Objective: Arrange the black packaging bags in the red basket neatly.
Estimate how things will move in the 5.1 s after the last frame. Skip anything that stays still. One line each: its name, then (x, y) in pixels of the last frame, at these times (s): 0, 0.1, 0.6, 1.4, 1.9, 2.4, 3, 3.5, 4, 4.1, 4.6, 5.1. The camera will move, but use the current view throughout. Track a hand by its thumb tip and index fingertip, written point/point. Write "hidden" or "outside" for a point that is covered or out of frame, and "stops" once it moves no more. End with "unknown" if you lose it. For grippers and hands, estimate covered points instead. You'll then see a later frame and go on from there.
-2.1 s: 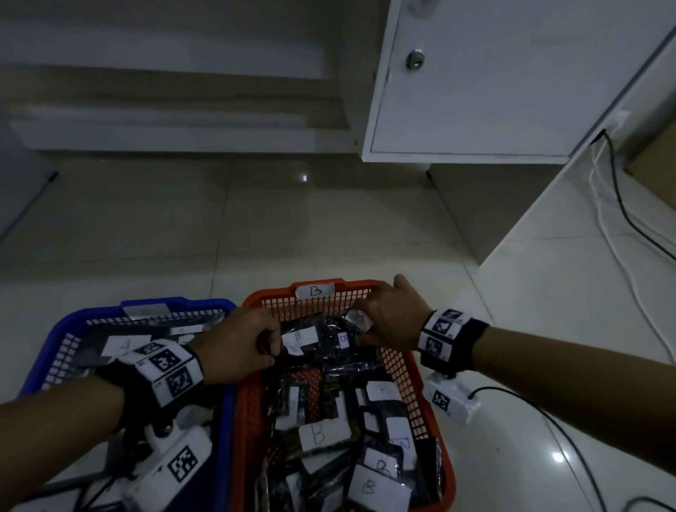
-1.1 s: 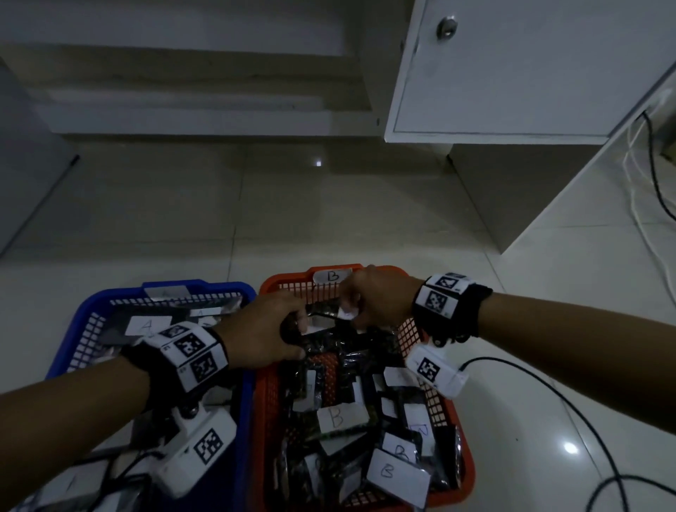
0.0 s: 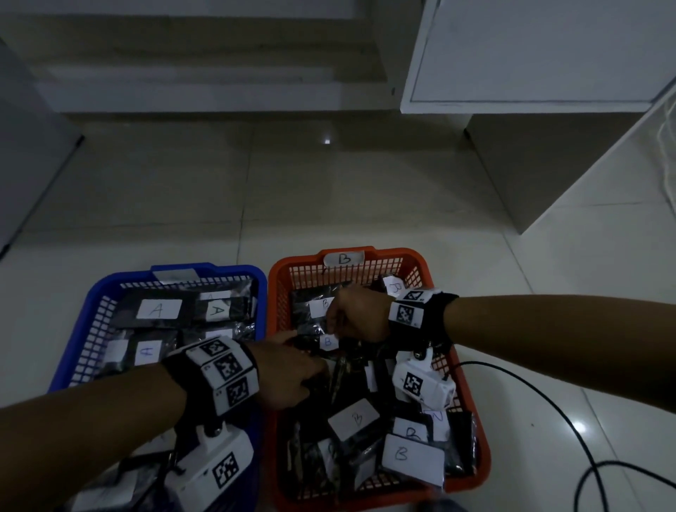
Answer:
black bag with wide white B label: (413, 459) (413, 459) (413, 459) (413, 459) (400, 414) (392, 364) (345, 294) stops
black bag with red B label: hidden hidden hidden hidden hidden hidden hidden hidden hidden (351, 335) (346, 308) (355, 312)
left hand: (317, 384)/(324, 373) (317, 388)/(324, 373) (323, 385)/(330, 368) (384, 462)/(359, 437) (326, 329)/(325, 331) (318, 287)/(312, 284) (304, 293)/(301, 286) (306, 315)/(309, 307) (306, 363)/(310, 355) (303, 364)/(306, 355) (306, 340)/(314, 317) (305, 345)/(307, 315)
right hand: (339, 328)/(331, 331) (338, 327)/(332, 333) (355, 349)/(337, 345) (389, 398)/(396, 388) (414, 455)/(398, 417) (400, 372)/(386, 354) (354, 301)/(344, 288) (357, 304)/(342, 298) (376, 347)/(368, 340) (360, 323)/(363, 320) (361, 297)/(354, 291) (368, 321)/(352, 299)

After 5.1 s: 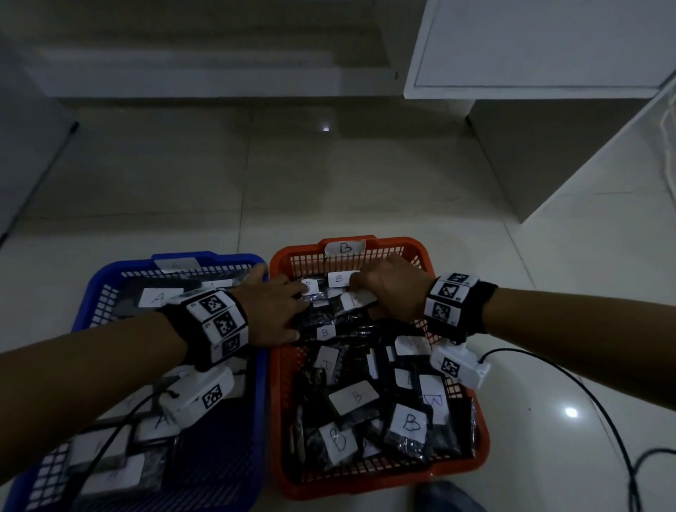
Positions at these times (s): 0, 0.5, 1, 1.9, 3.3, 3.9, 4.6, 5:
black bag with faint B label: (354, 398) (354, 398) (354, 398) (359, 381) hidden hidden (357, 276) (357, 276)
small black bag with bold B label: (408, 428) (408, 428) (408, 428) (408, 428) (408, 428) (408, 428) (369, 369) (390, 350)
small shiny black bag with B label: (337, 443) (337, 443) (337, 443) (337, 443) (322, 301) (316, 286) (310, 286) (310, 286)
left hand: (307, 333)/(309, 304) (307, 325)/(305, 308) (307, 337)/(308, 326) (302, 406)/(306, 400) (323, 293)/(319, 274) (306, 329)/(305, 319) (343, 417)/(331, 389) (339, 389)/(330, 358)
right hand: (369, 310)/(353, 287) (372, 283)/(362, 272) (401, 287)/(399, 280) (378, 354)/(367, 348) (345, 311)/(336, 281) (326, 300)/(325, 279) (387, 380)/(378, 357) (408, 345)/(377, 328)

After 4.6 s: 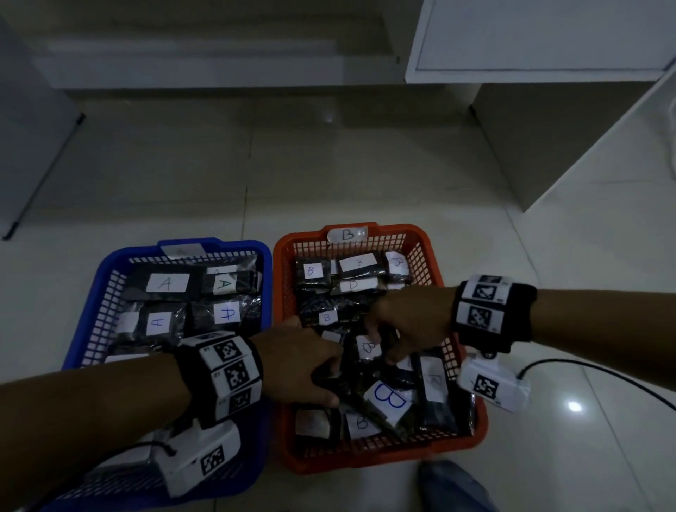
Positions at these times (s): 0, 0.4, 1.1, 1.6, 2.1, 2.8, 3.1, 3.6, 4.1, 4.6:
small black bag with bold B label: (369, 347) (394, 332) (387, 305) (352, 290) (323, 303) (310, 298) stops
left hand: (343, 395)/(332, 370) (340, 368)/(331, 339) (330, 322)/(315, 292) (330, 317)/(307, 298) (291, 291)/(277, 289) (310, 327)/(301, 321) (314, 372)/(321, 349) (338, 313)/(336, 311) (321, 295)/(325, 285) (314, 305)/(315, 292)
right hand: (387, 362)/(379, 341) (408, 328)/(377, 312) (377, 329)/(372, 309) (347, 313)/(340, 291) (326, 322)/(318, 297) (383, 330)/(374, 323) (386, 345)/(374, 331) (367, 349)/(361, 320) (371, 288)/(367, 287) (363, 283)/(366, 278)

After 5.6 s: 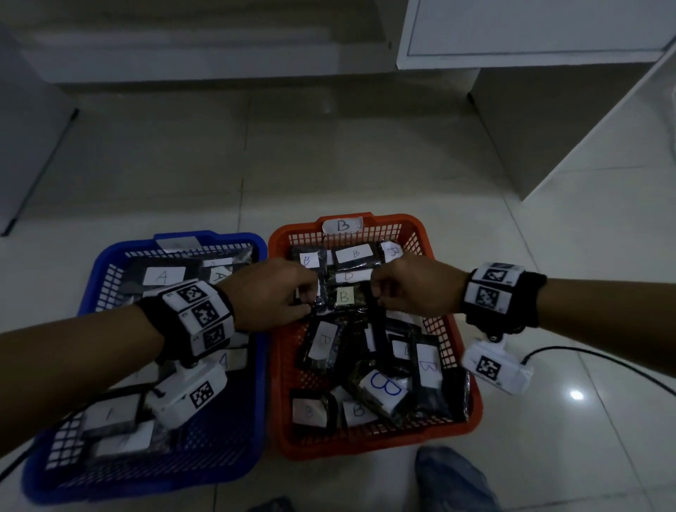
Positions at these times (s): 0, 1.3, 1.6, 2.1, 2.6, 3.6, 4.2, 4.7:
black bag with large blue B label: (381, 389) (365, 274) (357, 277) (355, 276) (359, 243) (352, 279) stops
black bag with pale B label: (407, 315) (407, 315) (407, 315) (407, 315) (407, 315) (407, 315) (395, 282) (394, 266)
left hand: (312, 308)/(314, 301) (314, 305)/(314, 289) (315, 307)/(311, 302) (317, 301)/(311, 297) (337, 263)/(345, 244) (330, 305)/(342, 277) stops
right hand: (382, 297)/(379, 296) (366, 290)/(363, 274) (356, 295)/(347, 273) (356, 296)/(347, 268) (371, 256)/(372, 229) (395, 296)/(408, 282) (393, 327)/(399, 317) (400, 286)/(404, 280)

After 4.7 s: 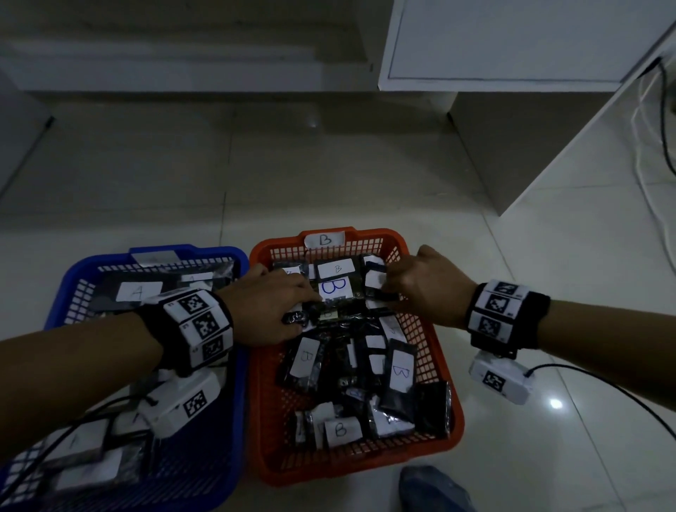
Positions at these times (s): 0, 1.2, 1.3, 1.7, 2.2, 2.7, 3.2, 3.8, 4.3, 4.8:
black bag with grey B label: (305, 358) (305, 358) (306, 361) hidden hidden hidden hidden (292, 393) stops
left hand: (312, 321)/(326, 291) (305, 351)/(308, 349) (297, 373)/(301, 364) (278, 334)/(272, 339) (258, 340)/(264, 333) (266, 338)/(290, 310) (281, 333)/(295, 316) (284, 335)/(302, 320) (280, 342)/(295, 322) (279, 340)/(290, 327)
right hand: (383, 301)/(387, 295) (386, 329)/(378, 329) (377, 348)/(369, 348) (324, 370)/(296, 369) (316, 397)/(290, 372) (316, 384)/(296, 378) (301, 381)/(280, 394) (341, 354)/(332, 357) (321, 387)/(305, 343) (404, 372)/(376, 340)

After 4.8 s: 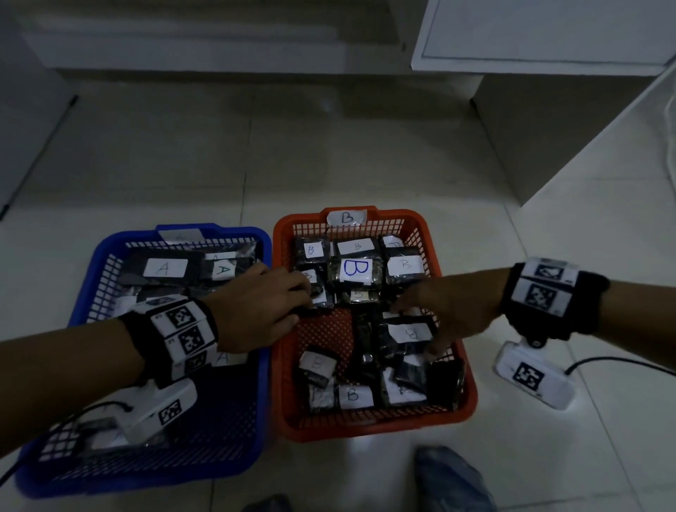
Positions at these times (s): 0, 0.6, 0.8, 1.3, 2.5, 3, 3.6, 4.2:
black bag with grey B label: (317, 365) (328, 374) (326, 370) (298, 326) (309, 317) hidden hidden hidden
narrow black bag with B label: (408, 334) (359, 328) (366, 333) (334, 329) (326, 336) (318, 339) (318, 331) (319, 322)
left hand: (303, 318)/(312, 307) (312, 381)/(316, 366) (321, 388)/(322, 350) (304, 357)/(296, 312) (326, 339)/(298, 301) (301, 367)/(289, 319) (300, 363)/(288, 338) (319, 337)/(312, 295)
right hand: (424, 354)/(396, 323) (360, 312)/(356, 288) (374, 326)/(363, 302) (352, 335)/(353, 309) (334, 346)/(322, 309) (329, 355)/(322, 322) (312, 339)/(321, 327) (368, 294)/(353, 261)

